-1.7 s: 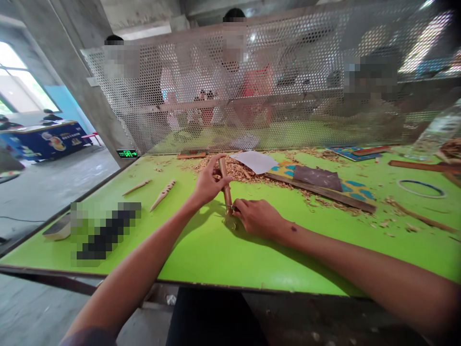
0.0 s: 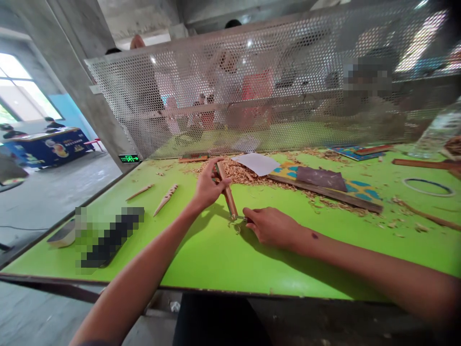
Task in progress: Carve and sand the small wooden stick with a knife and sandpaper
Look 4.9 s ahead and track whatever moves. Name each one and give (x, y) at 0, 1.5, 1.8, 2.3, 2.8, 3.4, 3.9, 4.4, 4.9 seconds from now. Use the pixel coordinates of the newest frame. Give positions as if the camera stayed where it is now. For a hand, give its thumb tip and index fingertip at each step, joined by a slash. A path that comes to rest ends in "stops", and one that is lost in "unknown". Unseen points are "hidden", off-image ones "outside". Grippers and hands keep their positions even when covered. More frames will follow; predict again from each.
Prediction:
small carving knife: (242, 219) (238, 217) (237, 219) (242, 221) (238, 219) (240, 216) (242, 211) (241, 209) (242, 205)
left hand: (232, 180)/(224, 160) (231, 185)/(220, 160) (231, 185)/(220, 159) (231, 183)/(216, 162) (231, 182)/(218, 160) (230, 178)/(218, 163) (222, 171)/(216, 168) (215, 171)/(214, 169) (219, 172)/(221, 172)
right hand: (249, 225)/(248, 222) (242, 223)/(239, 219) (243, 224)/(238, 219) (251, 226)/(251, 223) (244, 225)/(238, 218) (244, 219)/(245, 217) (246, 214)/(245, 211) (249, 210)/(242, 204) (251, 207)/(242, 200)

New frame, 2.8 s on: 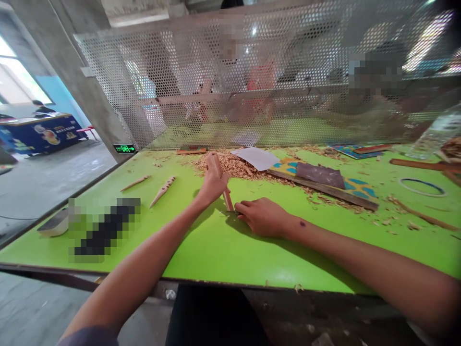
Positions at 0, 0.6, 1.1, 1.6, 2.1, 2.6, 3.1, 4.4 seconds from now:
small wooden stick: (223, 185) (223, 185) (220, 183) (220, 183) (225, 186) (238, 186) (246, 181) (251, 186)
small carving knife: (236, 212) (238, 210) (241, 205) (240, 203) (240, 199) (245, 197) (252, 188) (257, 180)
left hand: (230, 175)/(218, 152) (230, 171)/(218, 155) (222, 164)/(215, 161) (214, 163)/(213, 161) (218, 164)/(220, 165) (236, 168)/(245, 173) (252, 197)/(248, 185) (257, 199)/(253, 194)
right hand: (241, 218)/(236, 211) (242, 213)/(243, 210) (244, 208)/(243, 205) (247, 204)/(241, 198) (249, 201)/(240, 194) (255, 196)/(252, 195) (263, 188)/(260, 188) (265, 181)/(266, 185)

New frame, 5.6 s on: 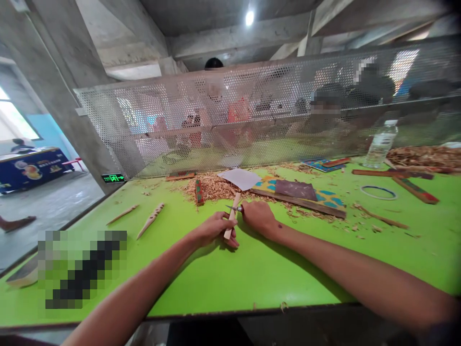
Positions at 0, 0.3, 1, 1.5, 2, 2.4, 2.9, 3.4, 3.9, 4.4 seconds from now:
small wooden stick: (232, 216) (232, 221) (230, 219) (227, 216) (226, 210) (225, 211) (220, 204) stops
small carving knife: (237, 209) (238, 209) (236, 212) (235, 216) (234, 213) (233, 212) (229, 205) (229, 205) (226, 204) (237, 196)
left hand: (239, 226)/(232, 223) (239, 229)/(233, 226) (234, 231)/(232, 216) (240, 218)/(236, 214) (239, 211)/(233, 219) (236, 212)/(228, 221) (234, 200)/(226, 207) (231, 205)/(225, 212) (227, 202)/(224, 213) (229, 197)/(229, 211)
right hand: (245, 210)/(245, 213) (246, 210)/(247, 214) (244, 212)/(245, 215) (239, 216)/(242, 218) (242, 213)/(241, 215) (240, 213)/(240, 216) (230, 205)/(235, 205) (232, 205)/(236, 206) (232, 202)/(234, 204) (245, 195)/(245, 196)

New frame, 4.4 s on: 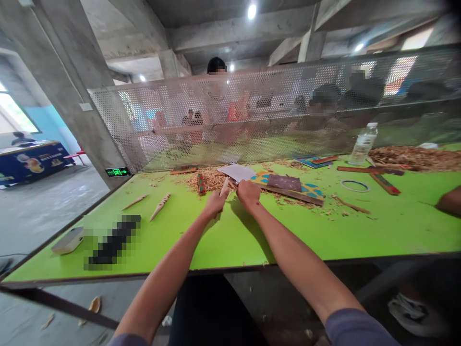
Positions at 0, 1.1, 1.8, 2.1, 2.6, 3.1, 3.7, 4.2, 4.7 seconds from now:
small wooden stick: (223, 193) (212, 181) (212, 196) (215, 197) (220, 198) (220, 197) (216, 196) stops
small carving knife: (235, 187) (233, 186) (219, 199) (219, 198) (224, 201) (225, 203) (224, 206) (225, 212) (223, 205)
left hand: (228, 188)/(227, 199) (195, 167)/(205, 178) (209, 180)/(209, 171) (215, 180)/(217, 172) (222, 182)/(226, 173) (223, 182)/(227, 175) (216, 180)/(218, 174) (215, 180)/(215, 174) (221, 182)/(219, 172)
right hand: (241, 186)/(241, 187) (224, 191)/(228, 194) (218, 198)/(220, 199) (221, 201)/(225, 200) (225, 204)/(229, 205) (227, 206)/(230, 207) (227, 210)/(230, 210) (227, 215)/(231, 214) (227, 209)/(229, 209)

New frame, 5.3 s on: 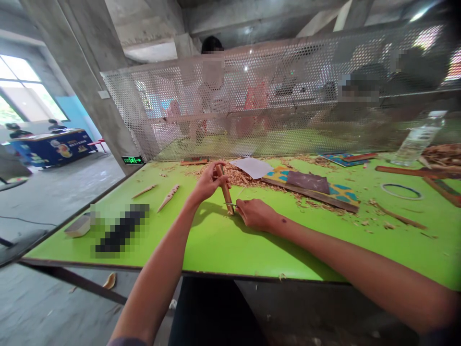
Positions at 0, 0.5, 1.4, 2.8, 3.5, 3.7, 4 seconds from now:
small wooden stick: (225, 190) (223, 191) (225, 190) (239, 192) (233, 197) (235, 199) (237, 199)
small carving knife: (234, 206) (237, 213) (234, 207) (259, 187) (240, 195) (239, 193) (241, 189)
left hand: (230, 177)/(226, 166) (223, 176)/(220, 169) (227, 177)/(225, 166) (236, 194)/(234, 191) (236, 170)/(237, 166) (241, 174)/(241, 169) (246, 174)/(245, 170)
right hand: (237, 209)/(240, 209) (241, 217)/(244, 216) (237, 211)/(240, 210) (254, 189)/(257, 190) (245, 200)/(247, 202) (242, 197)/(243, 195) (241, 192)/(242, 184)

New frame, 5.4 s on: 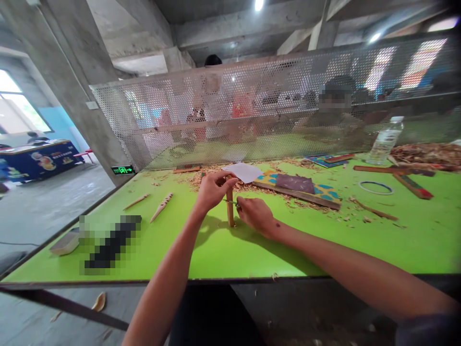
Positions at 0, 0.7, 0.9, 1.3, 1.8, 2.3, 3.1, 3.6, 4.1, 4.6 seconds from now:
small carving knife: (235, 203) (234, 214) (234, 208) (235, 205) (234, 207) (230, 205) (232, 214) (230, 210) (232, 212) (229, 215)
left hand: (237, 180)/(236, 179) (234, 180)/(234, 178) (235, 180)/(234, 180) (237, 179)/(236, 179) (232, 178)/(231, 177) (229, 177)/(227, 177) (224, 177)/(223, 177) (229, 176)/(228, 177) (225, 172)/(222, 178) (229, 173)/(228, 177)
right hand: (241, 208)/(239, 206) (241, 215)/(239, 216) (241, 211)/(239, 210) (239, 208)/(239, 208) (239, 213)/(238, 212) (237, 208)/(236, 207) (238, 217)/(238, 217) (236, 212)/(236, 211) (237, 217)/(238, 217) (235, 218)/(235, 218)

